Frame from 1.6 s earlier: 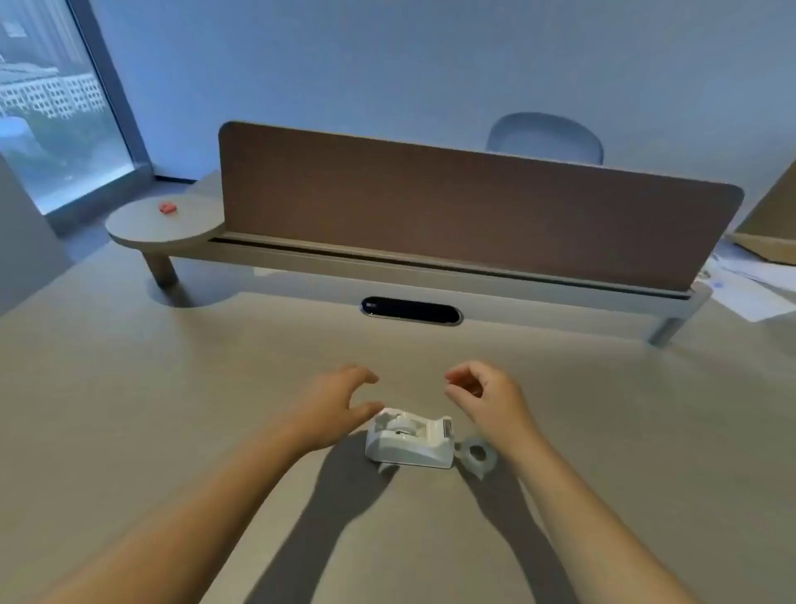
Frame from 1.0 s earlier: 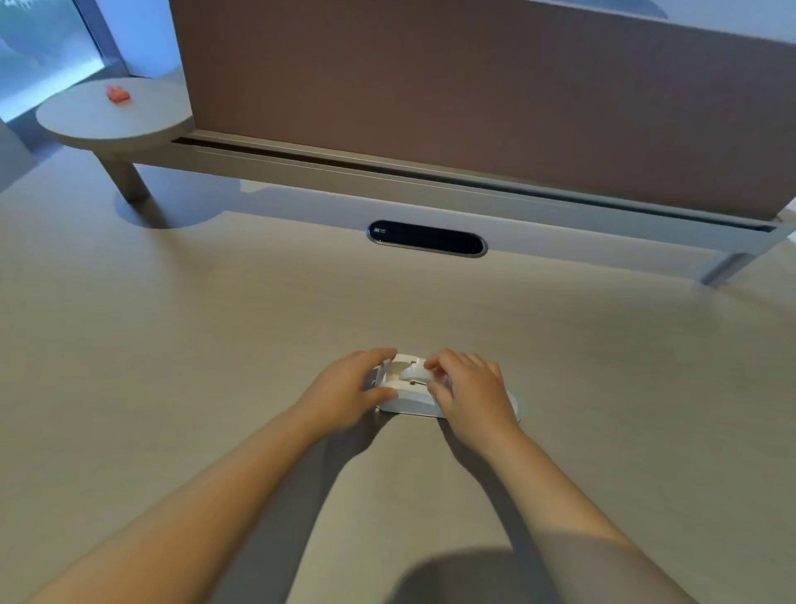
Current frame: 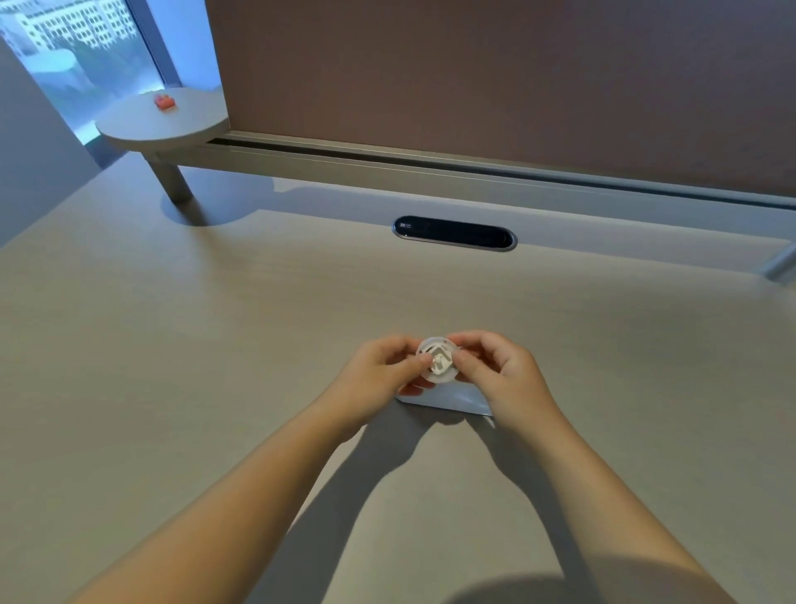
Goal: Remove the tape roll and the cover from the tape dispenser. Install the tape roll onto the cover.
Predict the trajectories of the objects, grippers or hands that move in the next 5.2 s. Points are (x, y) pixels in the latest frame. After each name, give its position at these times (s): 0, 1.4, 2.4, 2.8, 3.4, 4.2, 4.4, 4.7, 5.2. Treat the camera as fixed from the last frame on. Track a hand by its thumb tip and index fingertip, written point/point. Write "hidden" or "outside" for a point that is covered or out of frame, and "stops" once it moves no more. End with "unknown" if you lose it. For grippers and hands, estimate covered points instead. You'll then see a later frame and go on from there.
nearly empty white tape roll: (437, 359) (503, 493) (509, 457) stops
small white plastic tape hub (cover): (439, 360) (477, 479) (596, 481) (535, 492) (469, 476) (469, 476) (471, 481) (467, 483) (468, 502)
full translucent tape roll: (533, 403) (533, 403) (547, 418) (501, 465) (453, 456) (456, 463) (458, 468) (457, 473) (469, 486)
left hand: (435, 353)/(444, 357) (477, 456)/(473, 467) (539, 415)/(533, 405) (498, 448)/(502, 471) (452, 450)/(459, 456) (453, 455)/(460, 468) (456, 459)/(465, 475) (453, 462)/(462, 478) (459, 461)/(477, 471)
right hand: (442, 349)/(437, 348) (481, 482)/(492, 440) (585, 464)/(591, 447) (535, 471)/(534, 461) (462, 465)/(467, 444) (462, 471)/(467, 447) (460, 472)/(468, 448) (459, 477)/(463, 450) (475, 472)/(479, 450)

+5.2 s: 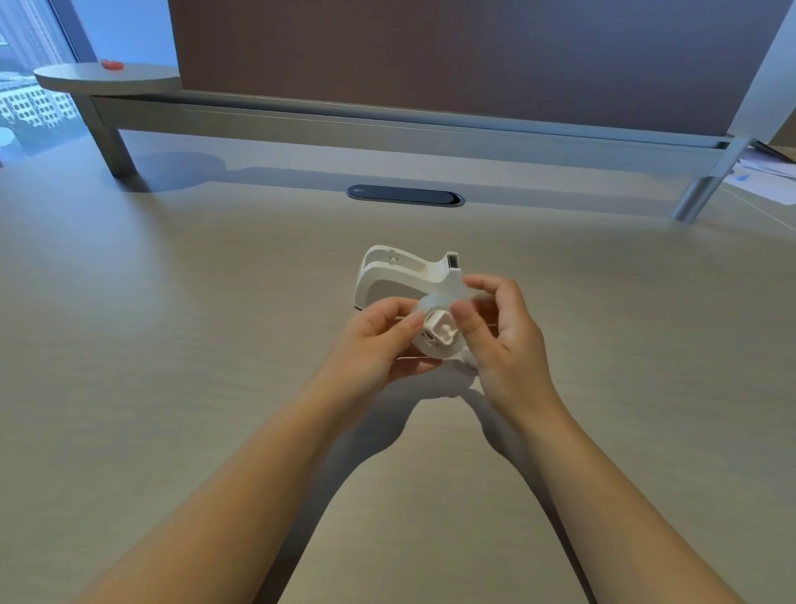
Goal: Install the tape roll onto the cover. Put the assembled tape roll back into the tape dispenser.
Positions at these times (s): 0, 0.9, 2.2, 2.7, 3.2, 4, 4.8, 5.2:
small white plastic tape hub (cover): (439, 328) (439, 334) (420, 335) (403, 313) (375, 238) (392, 263) stops
full translucent tape roll: (439, 325) (436, 333) (417, 329) (403, 309) (376, 236) (394, 258) (402, 260) (394, 259)
left hand: (426, 309)/(446, 313) (438, 321)/(435, 333) (404, 297)/(431, 324) (398, 290)/(409, 285) (369, 219)/(370, 217) (381, 238)/(394, 239) (379, 256)/(378, 239) (383, 266)/(380, 242)
right hand: (443, 293)/(446, 290) (442, 303)/(433, 323) (438, 319)/(432, 310) (431, 309)/(419, 293) (397, 271)/(409, 243) (395, 273)/(409, 248) (413, 233)/(406, 234) (397, 239)/(393, 241)

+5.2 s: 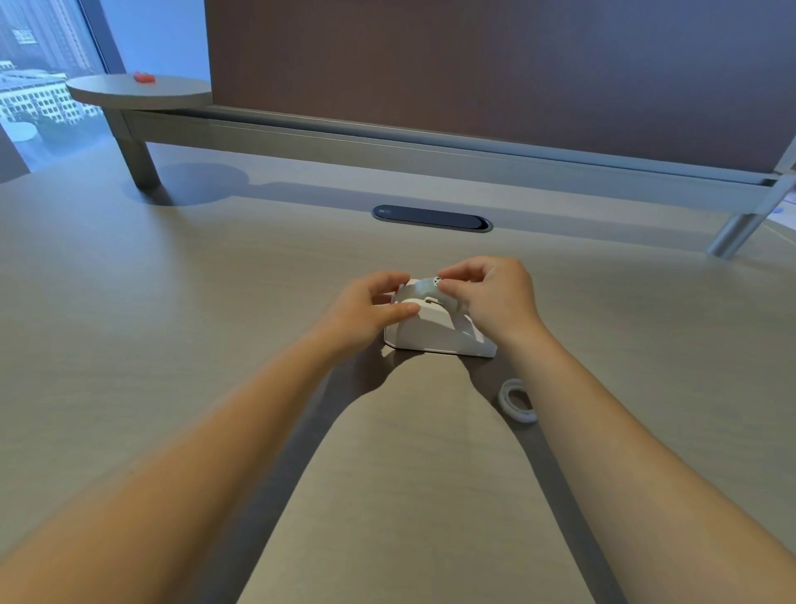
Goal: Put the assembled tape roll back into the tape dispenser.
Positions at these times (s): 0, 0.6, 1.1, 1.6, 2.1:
right hand: (435, 275)/(429, 276) (480, 280)/(461, 277) (463, 274)/(474, 275) (490, 289)/(510, 285) (485, 298)/(496, 315)

